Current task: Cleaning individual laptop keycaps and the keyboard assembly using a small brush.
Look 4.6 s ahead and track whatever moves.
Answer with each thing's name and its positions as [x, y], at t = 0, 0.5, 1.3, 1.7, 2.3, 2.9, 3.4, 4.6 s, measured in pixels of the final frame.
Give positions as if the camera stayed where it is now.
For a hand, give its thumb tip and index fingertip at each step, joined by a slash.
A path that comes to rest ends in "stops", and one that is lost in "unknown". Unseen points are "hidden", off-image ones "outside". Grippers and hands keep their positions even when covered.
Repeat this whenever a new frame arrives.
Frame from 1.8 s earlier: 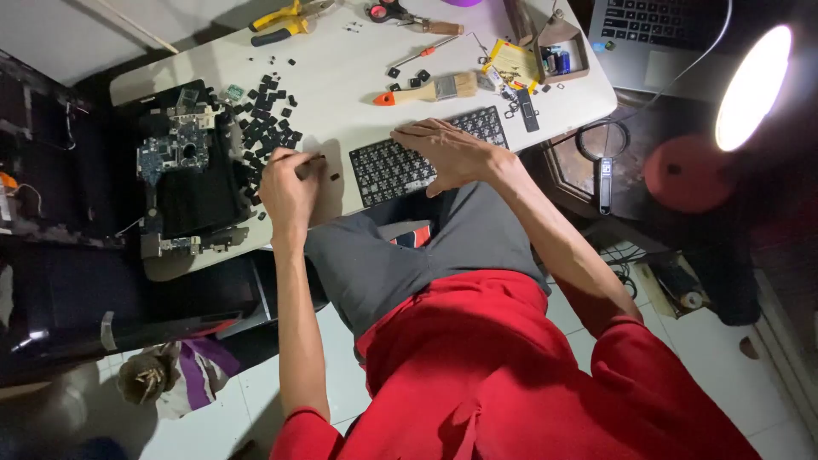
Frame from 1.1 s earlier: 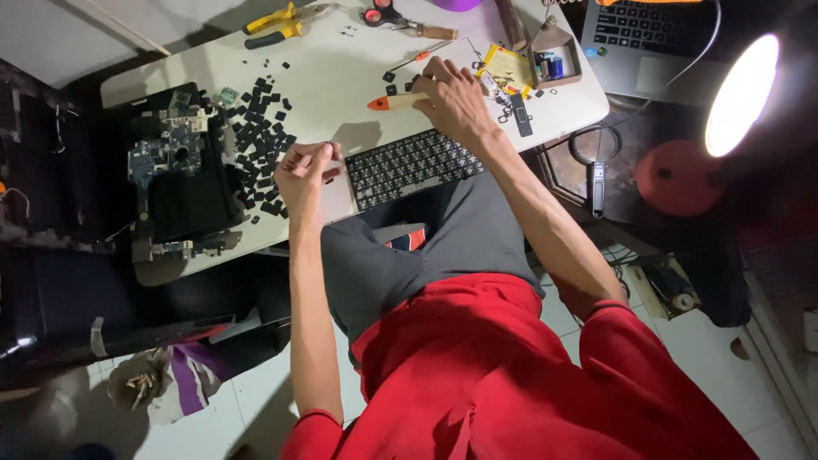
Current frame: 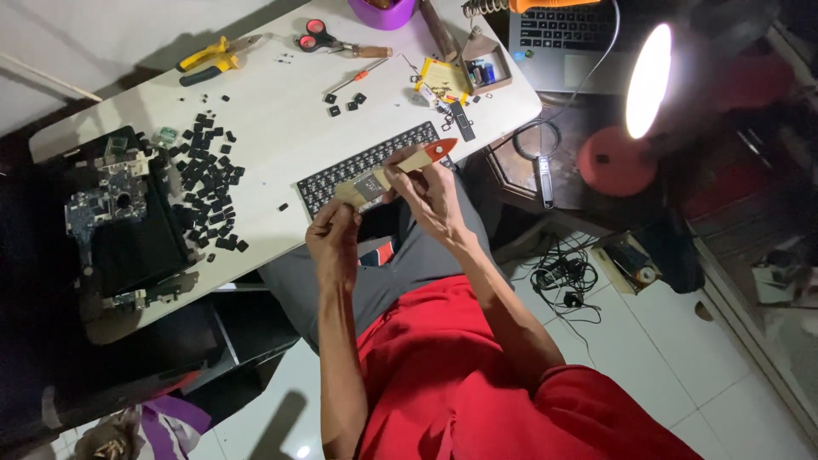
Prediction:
wooden paintbrush with orange tip: [395, 172] [394, 177] [393, 187] [391, 190] [389, 202] [392, 193] [392, 193] [409, 188]
left hand: [347, 209]/[343, 199] [350, 213]/[357, 215] [341, 214]/[351, 209] [339, 215]/[347, 212] [330, 214]/[340, 208] [329, 208]/[340, 198] [338, 202]/[346, 191] [341, 203]/[349, 194]
right hand: [392, 172]/[390, 161] [388, 184]/[381, 170] [388, 190]/[384, 177] [381, 190]/[379, 180] [384, 205]/[381, 198] [385, 194]/[384, 192] [381, 194]/[380, 189] [400, 186]/[393, 181]

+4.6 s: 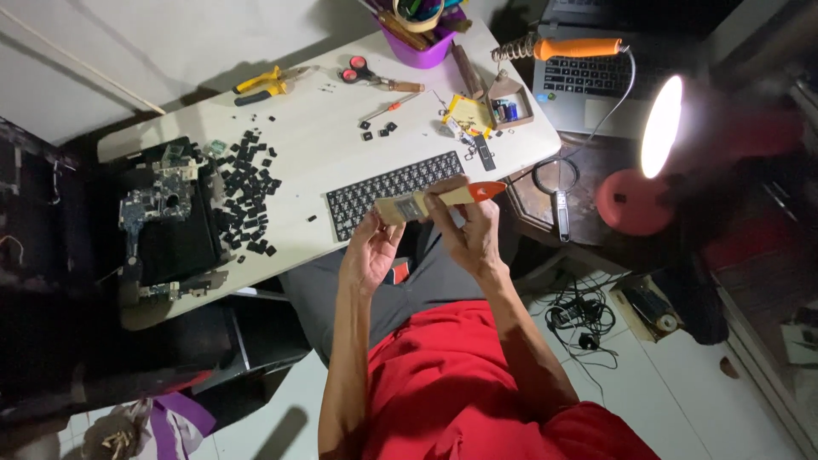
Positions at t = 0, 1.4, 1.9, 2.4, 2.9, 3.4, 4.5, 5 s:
wooden paintbrush with orange tip: [437, 201] [421, 203] [448, 193] [391, 148] stops
black laptop keyboard assembly: [396, 194] [396, 194] [396, 194] [396, 194] [396, 194] [396, 194] [400, 212] [413, 230]
small black keycap: hidden hidden [373, 209] [365, 200] [358, 200] [357, 203] [388, 199] [392, 209]
left hand: [367, 217]/[376, 210] [378, 215]/[376, 202] [380, 211]/[371, 206] [369, 206]/[358, 201] [362, 202]/[350, 200] [360, 211]/[353, 206] [362, 223]/[324, 183] [350, 224]/[352, 207]
right hand: [429, 198]/[423, 193] [414, 202]/[414, 194] [441, 189]/[442, 192] [388, 148]/[378, 124] [369, 166]/[358, 165] [363, 205]/[364, 205] [388, 202]/[391, 203] [395, 213]/[395, 210]

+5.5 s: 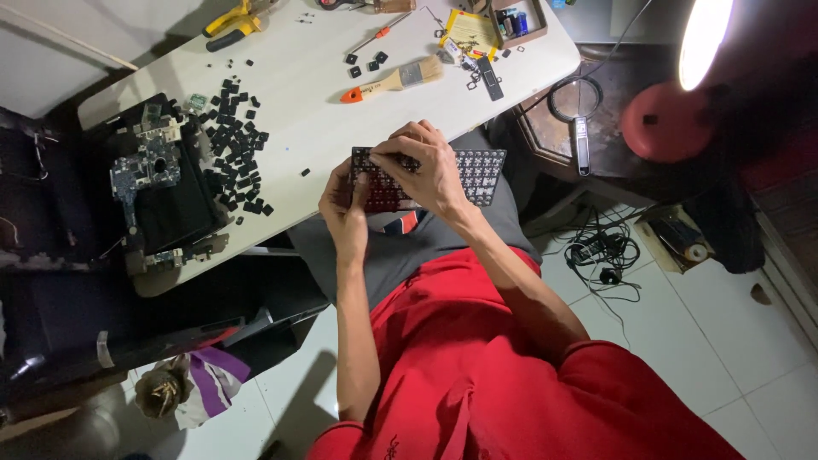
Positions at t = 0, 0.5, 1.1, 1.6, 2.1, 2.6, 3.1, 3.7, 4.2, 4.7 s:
black laptop keyboard assembly: [424, 179] [429, 187] [428, 190] [424, 192] [424, 193] [411, 192] [408, 189] [406, 183] stops
small black keycap: [371, 152] [374, 151] [371, 155] [366, 161] [368, 159] [366, 144] [365, 138] stops
left hand: [363, 175]/[364, 159] [360, 174]/[366, 160] [361, 175]/[367, 163] [365, 172]/[369, 163] [365, 168]/[368, 163] [369, 144]/[369, 151] stops
right hand: [375, 159]/[374, 153] [379, 155]/[382, 152] [377, 158]/[381, 153] [379, 161]/[383, 160] [379, 163]/[382, 157] [379, 150]/[379, 142] [378, 145]/[377, 139] stops

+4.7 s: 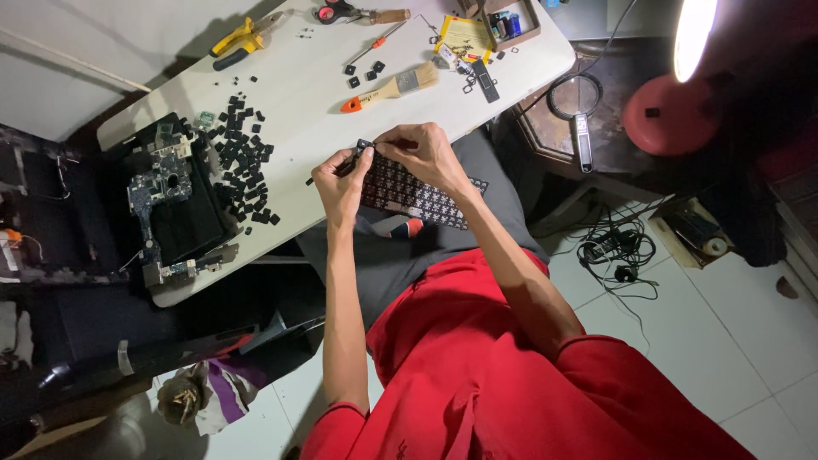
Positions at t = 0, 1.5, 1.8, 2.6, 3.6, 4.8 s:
right hand: [380, 147]/[378, 143] [382, 149]/[381, 144] [382, 148]/[381, 144] [381, 146]/[379, 138] [381, 148]/[380, 146] [386, 211]/[382, 129]

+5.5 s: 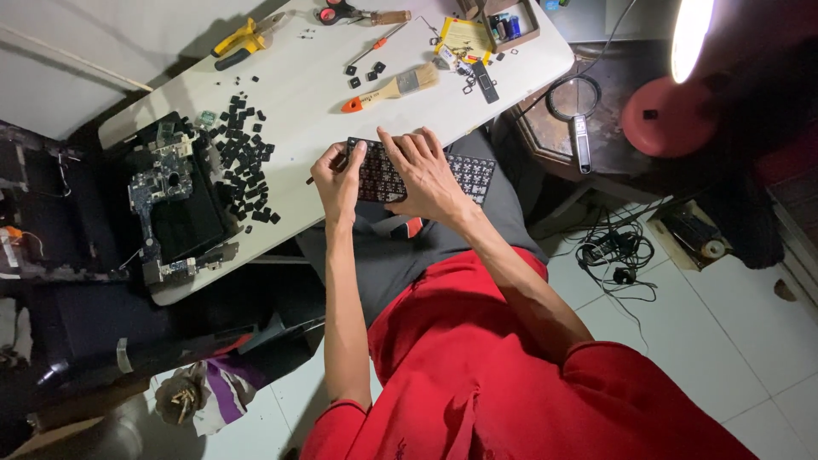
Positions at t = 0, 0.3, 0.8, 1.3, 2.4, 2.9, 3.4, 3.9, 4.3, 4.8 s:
wooden paintbrush with orange tip: [390, 89] [390, 89] [390, 89] [390, 89] [375, 80] [458, 157] [462, 167] [427, 184] [439, 181] [431, 186]
black laptop keyboard assembly: [417, 176] [416, 176] [416, 175] [404, 147] [393, 150] stops
small black keycap: [309, 180] [309, 180] [309, 180] [309, 180] [361, 190] [407, 183] [398, 184] [387, 172] stops
left hand: [360, 140]/[362, 160] [355, 139]/[359, 161] [349, 144]/[351, 165] [293, 190]/[293, 185] [348, 197]/[346, 191] [396, 192]/[401, 177] [394, 188]/[400, 177] [379, 176]/[392, 166] [374, 170]/[392, 163] [374, 177]/[390, 170]
right hand: [394, 208]/[380, 128] [394, 207]/[381, 129] [396, 208]/[377, 132] [396, 193]/[354, 129] [375, 88]/[382, 70] [450, 157]/[457, 145] [457, 167]/[452, 163] [419, 180]/[417, 176] [430, 176]/[426, 171] [421, 183]/[419, 176]

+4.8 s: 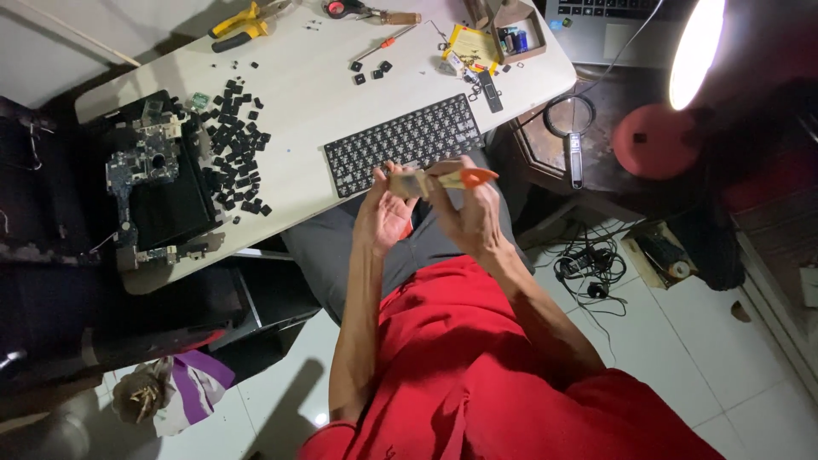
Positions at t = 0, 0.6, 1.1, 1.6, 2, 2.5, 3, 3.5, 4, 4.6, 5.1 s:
wooden paintbrush with orange tip: [440, 181] [439, 181] [438, 184] [444, 186] [456, 177] [435, 187] [462, 168] [460, 142] [429, 89] [487, 164] [443, 215]
small black keycap: [383, 169] hidden hidden hidden hidden hidden [401, 172] [392, 174] [354, 142] [355, 102] [359, 96]
left hand: [374, 171]/[390, 165] [372, 173]/[392, 166] [374, 175]/[394, 171] [379, 177]/[396, 173] [390, 178]/[395, 172] [382, 178]/[390, 179] [408, 180]/[401, 172] [398, 181]/[390, 169] [359, 151]/[350, 137] [339, 96]/[340, 96] [355, 104]/[354, 98]
right hand: [431, 177]/[429, 171] [430, 179]/[427, 176] [428, 180]/[423, 178] [436, 181]/[432, 181] [447, 168]/[442, 168] [428, 183]/[428, 181] [454, 164]/[452, 158] [455, 144]/[450, 135] [427, 96]/[413, 79] [492, 165]/[483, 153] [452, 203]/[446, 205]

